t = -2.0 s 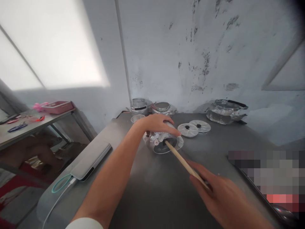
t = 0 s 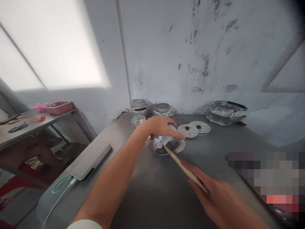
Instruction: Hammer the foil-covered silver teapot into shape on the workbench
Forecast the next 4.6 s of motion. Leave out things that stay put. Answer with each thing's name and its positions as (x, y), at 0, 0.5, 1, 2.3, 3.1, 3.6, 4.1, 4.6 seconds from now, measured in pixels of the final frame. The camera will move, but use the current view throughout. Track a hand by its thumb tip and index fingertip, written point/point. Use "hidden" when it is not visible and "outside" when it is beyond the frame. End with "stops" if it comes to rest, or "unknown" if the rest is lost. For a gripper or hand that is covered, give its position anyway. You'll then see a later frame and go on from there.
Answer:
foil-covered silver teapot: (166, 141) (167, 141) (171, 137) (175, 140) stops
left hand: (186, 138)/(178, 127) (188, 136)/(180, 124) (164, 143)/(177, 119) (170, 149)/(185, 123) stops
right hand: (193, 179)/(181, 163) (191, 177)/(182, 161) (193, 174)/(186, 162) (184, 187)/(183, 197) (185, 183)/(181, 183) (187, 181)/(182, 194) (187, 180)/(185, 195) (187, 179)/(180, 184)

